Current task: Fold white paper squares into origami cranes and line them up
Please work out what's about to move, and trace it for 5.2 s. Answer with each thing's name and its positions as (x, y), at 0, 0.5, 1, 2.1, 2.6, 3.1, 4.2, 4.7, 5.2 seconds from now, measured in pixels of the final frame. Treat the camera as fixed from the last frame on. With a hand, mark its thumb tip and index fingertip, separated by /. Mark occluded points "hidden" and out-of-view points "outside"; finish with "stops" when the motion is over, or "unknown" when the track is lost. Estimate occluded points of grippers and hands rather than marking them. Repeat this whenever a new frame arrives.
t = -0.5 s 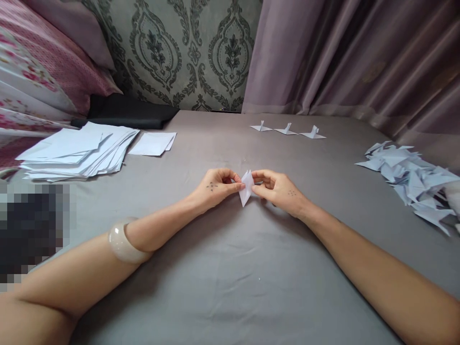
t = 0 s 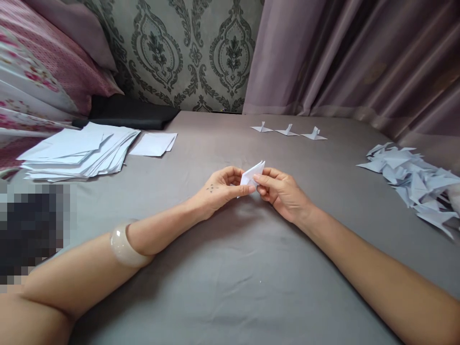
white origami crane: (251, 176) (248, 169) (240, 178) (245, 186) (244, 186) (245, 186) (246, 195) (246, 189) (246, 190)
left hand: (257, 189)/(249, 179) (250, 175)/(247, 175) (240, 178)/(243, 177) (239, 189)/(237, 194) (239, 188)/(243, 190) (234, 200)/(239, 202) (241, 196)/(244, 194) (240, 186)/(242, 189) (241, 187)/(241, 191)
right hand: (254, 175)/(255, 176) (251, 175)/(250, 173) (250, 180)/(250, 165) (251, 187)/(253, 196) (250, 189)/(252, 192) (263, 202)/(252, 202) (249, 198)/(249, 192) (253, 189)/(252, 193) (257, 192)/(251, 192)

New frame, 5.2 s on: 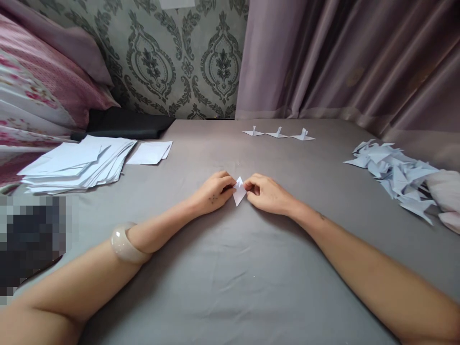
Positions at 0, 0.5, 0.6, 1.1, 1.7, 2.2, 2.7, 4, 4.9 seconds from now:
left hand: (234, 189)/(235, 192) (243, 190)/(239, 189) (243, 189)/(238, 191) (242, 189)/(241, 189) (241, 187)/(239, 191) (240, 186)/(239, 192) (241, 186)/(243, 189) stops
right hand: (249, 192)/(244, 192) (257, 184)/(249, 181) (256, 184)/(250, 183) (252, 188)/(247, 187) (251, 188)/(245, 187) (240, 178)/(243, 187) (241, 183)/(243, 188) (242, 187)/(250, 188) (245, 185)/(244, 188)

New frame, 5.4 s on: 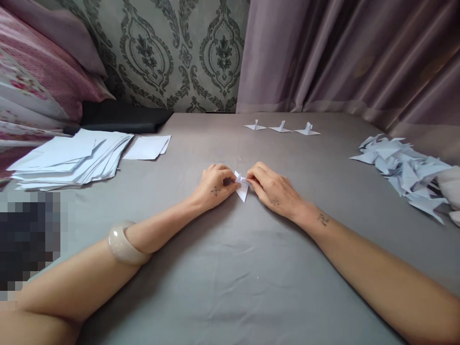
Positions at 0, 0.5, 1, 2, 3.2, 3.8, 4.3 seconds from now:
white origami crane: (242, 187) (236, 178) (238, 182) (237, 189) stops
left hand: (239, 185)/(236, 185) (228, 183)/(230, 184) (231, 186)/(232, 176) (237, 183)/(239, 188) (238, 185)/(242, 187) stops
right hand: (251, 180)/(249, 182) (252, 183)/(247, 181) (244, 183)/(244, 185) (238, 180)/(242, 188) (241, 187)/(247, 189) (246, 187)/(253, 188) (249, 189)/(252, 191)

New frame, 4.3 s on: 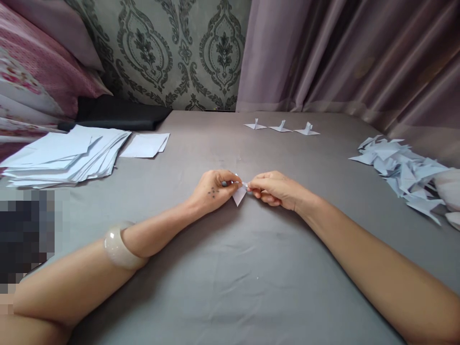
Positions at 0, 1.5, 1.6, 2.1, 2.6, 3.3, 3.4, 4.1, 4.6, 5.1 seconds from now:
white origami crane: (240, 191) (239, 179) (234, 172) (231, 128) (236, 122) (235, 122) (235, 122) (234, 122) stops
left hand: (239, 184)/(244, 188) (232, 179)/(230, 182) (227, 170)/(225, 174) (227, 128)/(224, 130) (233, 123)/(229, 124) (233, 121)/(228, 124) (233, 122)/(228, 124) (237, 123)/(228, 122) (195, 129)/(191, 125) (126, 136)/(126, 135)
right hand: (249, 188)/(252, 190) (258, 181)/(247, 176) (259, 179)/(249, 173) (261, 178)/(249, 175) (258, 179)/(246, 177) (258, 179)/(246, 178) (258, 180)/(246, 178) (257, 180)/(246, 178) (257, 181)/(245, 181) (258, 183)/(249, 188)

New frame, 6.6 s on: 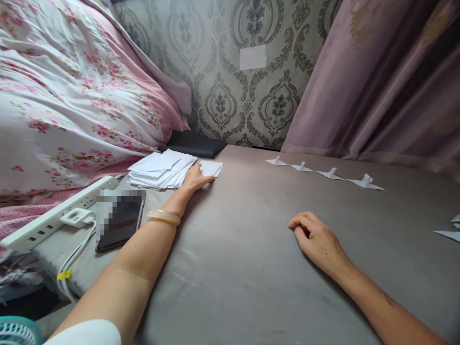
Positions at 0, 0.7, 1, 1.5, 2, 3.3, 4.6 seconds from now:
white paper square: (210, 169) (210, 169) (210, 169) (210, 169) (209, 169) (212, 169) (219, 150)
left hand: (213, 177)/(202, 166) (210, 173)/(201, 166) (212, 174)/(200, 166) (213, 177)/(199, 165) (207, 176)/(200, 167) (213, 170)/(206, 167) (214, 151)/(214, 154)

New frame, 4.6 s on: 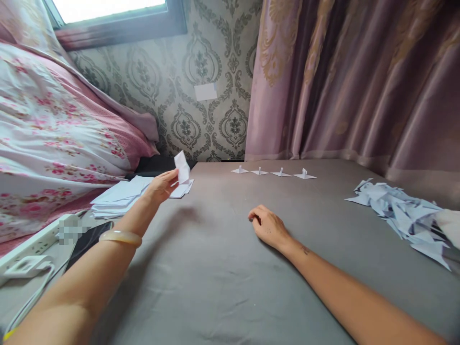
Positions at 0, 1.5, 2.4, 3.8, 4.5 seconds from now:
white paper square: (182, 168) (240, 220) (242, 216) (243, 216) (248, 215)
left hand: (179, 169)/(180, 172) (217, 220)/(228, 210) (232, 223)/(236, 227) (226, 222)/(237, 222) (245, 222)/(246, 224)

